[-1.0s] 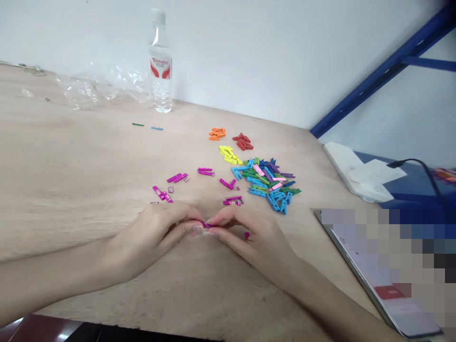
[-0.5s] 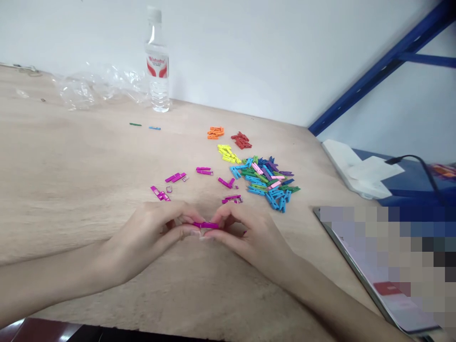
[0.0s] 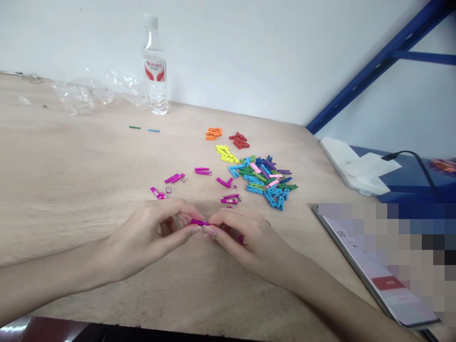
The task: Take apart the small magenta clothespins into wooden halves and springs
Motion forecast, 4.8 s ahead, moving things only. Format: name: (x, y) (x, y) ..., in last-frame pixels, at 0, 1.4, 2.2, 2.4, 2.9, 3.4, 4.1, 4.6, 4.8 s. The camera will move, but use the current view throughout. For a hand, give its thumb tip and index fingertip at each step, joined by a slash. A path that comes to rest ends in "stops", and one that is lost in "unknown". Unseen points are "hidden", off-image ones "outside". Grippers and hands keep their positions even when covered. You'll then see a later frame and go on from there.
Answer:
magenta clothespin half with spring: (200, 223) (199, 227) (198, 228) (199, 226) (198, 226) (200, 227) (210, 214) (252, 181) (256, 199)
left hand: (198, 227)/(202, 223) (190, 228)/(190, 230) (191, 229)/(190, 230) (191, 228)/(193, 229) (189, 226)/(192, 231) (190, 229)/(195, 230) (199, 224)/(198, 212) (178, 216)/(184, 208) (139, 205)/(143, 196)
right hand: (211, 228)/(209, 235) (208, 230)/(200, 227) (205, 228)/(201, 233) (204, 226)/(201, 232) (203, 226)/(204, 235) (202, 228)/(200, 230) (220, 212)/(220, 215) (268, 180)/(259, 180) (274, 197)/(265, 197)

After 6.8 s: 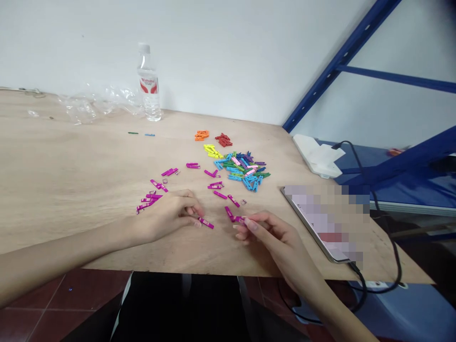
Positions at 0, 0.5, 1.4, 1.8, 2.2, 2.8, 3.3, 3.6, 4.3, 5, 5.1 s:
magenta clothespin half with spring: (240, 219) (269, 239) (215, 216) (214, 215) (214, 216) (217, 216) (215, 215) (214, 215) (209, 216) (198, 223) (198, 223)
magenta wooden clothespin half: (229, 214) (231, 214) (207, 217) (201, 212) (202, 217) (206, 221) (197, 200) (202, 207) (199, 207) (192, 212) (192, 213)
magenta wooden clothespin half: (206, 223) (222, 219) stops
left hand: (199, 219)/(204, 218) (228, 210)/(236, 211) (209, 218)/(208, 217) (203, 215)/(205, 216) (201, 218)/(200, 216) (207, 226)/(209, 214) (205, 206)/(203, 199) (208, 213)/(206, 211) (209, 206)/(202, 212) (201, 213)/(194, 219) (202, 215)/(191, 221)
right hand: (248, 220)/(245, 220) (276, 241)/(273, 241) (220, 217)/(218, 218) (221, 217)/(219, 218) (220, 218)/(217, 218) (221, 217)/(219, 216) (221, 217)/(218, 217) (221, 218)/(218, 216) (215, 220)/(211, 215) (206, 231)/(198, 224) (205, 231)/(197, 228)

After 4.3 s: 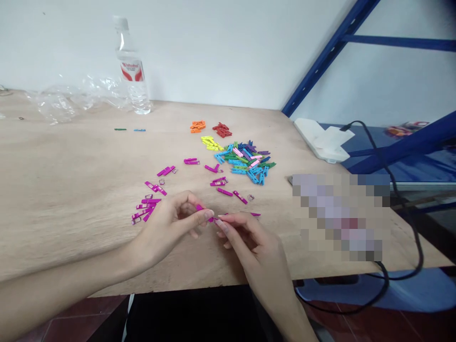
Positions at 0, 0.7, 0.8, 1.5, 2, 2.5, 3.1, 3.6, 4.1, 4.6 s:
magenta clothespin half with spring: (215, 219) (204, 228) (204, 229) (204, 229) (205, 230) (200, 238) (207, 234) (208, 226) (203, 223) (201, 221)
magenta wooden clothespin half: (203, 211) (196, 217) (196, 218) (193, 221) (193, 223) (194, 224) (192, 221) (193, 220) (191, 220) (189, 214)
left hand: (215, 210)/(208, 216) (207, 218)/(198, 224) (208, 220)/(196, 227) (204, 222)/(191, 230) (202, 225)/(198, 228) (206, 230)/(207, 234) (204, 226)/(208, 226) (204, 229)/(215, 223) (196, 222)/(203, 224) (189, 221)/(203, 229)
right hand: (223, 224)/(218, 219) (213, 237)/(204, 229) (213, 238)/(203, 234) (210, 233)/(206, 241) (212, 235)/(207, 236) (212, 238)/(206, 240) (213, 236)/(204, 221) (213, 230)/(205, 225) (210, 230)/(203, 223) (208, 228)/(201, 227)

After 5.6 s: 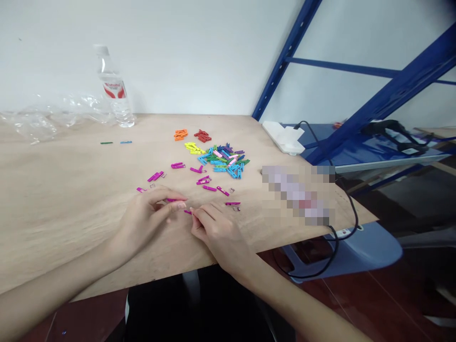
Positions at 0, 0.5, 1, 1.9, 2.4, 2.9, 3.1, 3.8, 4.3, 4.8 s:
magenta clothespin half with spring: (190, 213) (189, 213) (190, 215) (193, 216) (193, 217) (194, 215) (195, 215) (199, 215) (196, 212) (198, 211)
magenta wooden clothespin half: (175, 200) (175, 211) (178, 218) hidden hidden hidden hidden hidden (186, 209) (193, 212)
left hand: (184, 205)/(186, 203) (179, 211)/(188, 212) (182, 217)/(184, 221) (182, 208)/(190, 216) (182, 218)/(190, 229) unknown
right hand: (196, 215)/(193, 222) (200, 217)/(196, 224) (200, 219)/(201, 224) (201, 217)/(195, 218) (201, 219)/(196, 222) (203, 220)/(196, 219) (204, 219)/(196, 217) (208, 214)/(198, 213) (209, 217)/(202, 217) (209, 215)/(201, 211)

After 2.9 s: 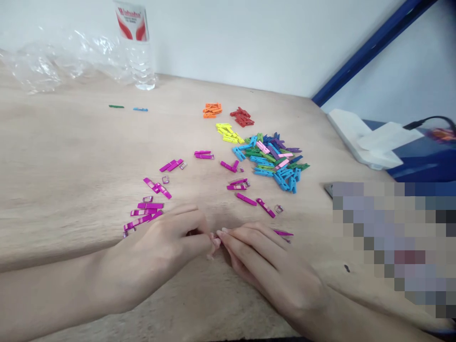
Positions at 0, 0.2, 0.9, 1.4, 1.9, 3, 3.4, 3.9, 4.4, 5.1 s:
magenta clothespin half with spring: (217, 237) (219, 238) (227, 247) (221, 235) (225, 236) (226, 231) (226, 231) (230, 235) (230, 232) (239, 230)
magenta wooden clothespin half: hidden hidden hidden (208, 233) (217, 237) hidden hidden hidden hidden (226, 230)
right hand: (230, 251)/(217, 243) (231, 250)/(219, 242) (244, 252)/(225, 243) (241, 252)/(228, 245) (241, 248)/(229, 238) (241, 247)/(226, 231) (242, 249)/(230, 228) (243, 243)/(232, 231) (243, 243)/(231, 232) (269, 221)/(249, 212)

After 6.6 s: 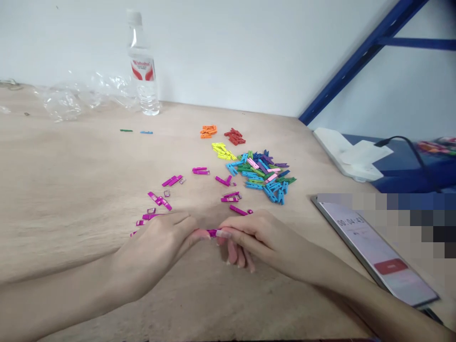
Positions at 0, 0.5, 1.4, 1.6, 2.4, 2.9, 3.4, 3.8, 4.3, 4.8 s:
magenta clothespin half with spring: (214, 234) (214, 236) (215, 233) (215, 230) (215, 223) (213, 227) (211, 228) (220, 238) (211, 237) (212, 239)
magenta wooden clothespin half: (210, 232) (211, 234) (212, 230) (212, 227) (212, 221) (210, 224) (209, 225) (217, 234) (209, 235) (210, 237)
left hand: (205, 227)/(196, 239) (207, 231)/(199, 243) (208, 222)/(197, 253) (204, 222)/(194, 249) (207, 216)/(194, 249) (207, 218)/(200, 248) (201, 218)/(192, 238) (208, 249)/(218, 216) (215, 255)/(218, 213) (216, 260)/(208, 229)
right hand: (222, 228)/(227, 257) (220, 234)/(228, 260) (226, 228)/(236, 260) (224, 224)/(226, 249) (226, 217)/(219, 249) (221, 220)/(214, 250) (221, 225)/(204, 241) (218, 243)/(209, 250) (210, 237)/(200, 245) (211, 237)/(201, 247)

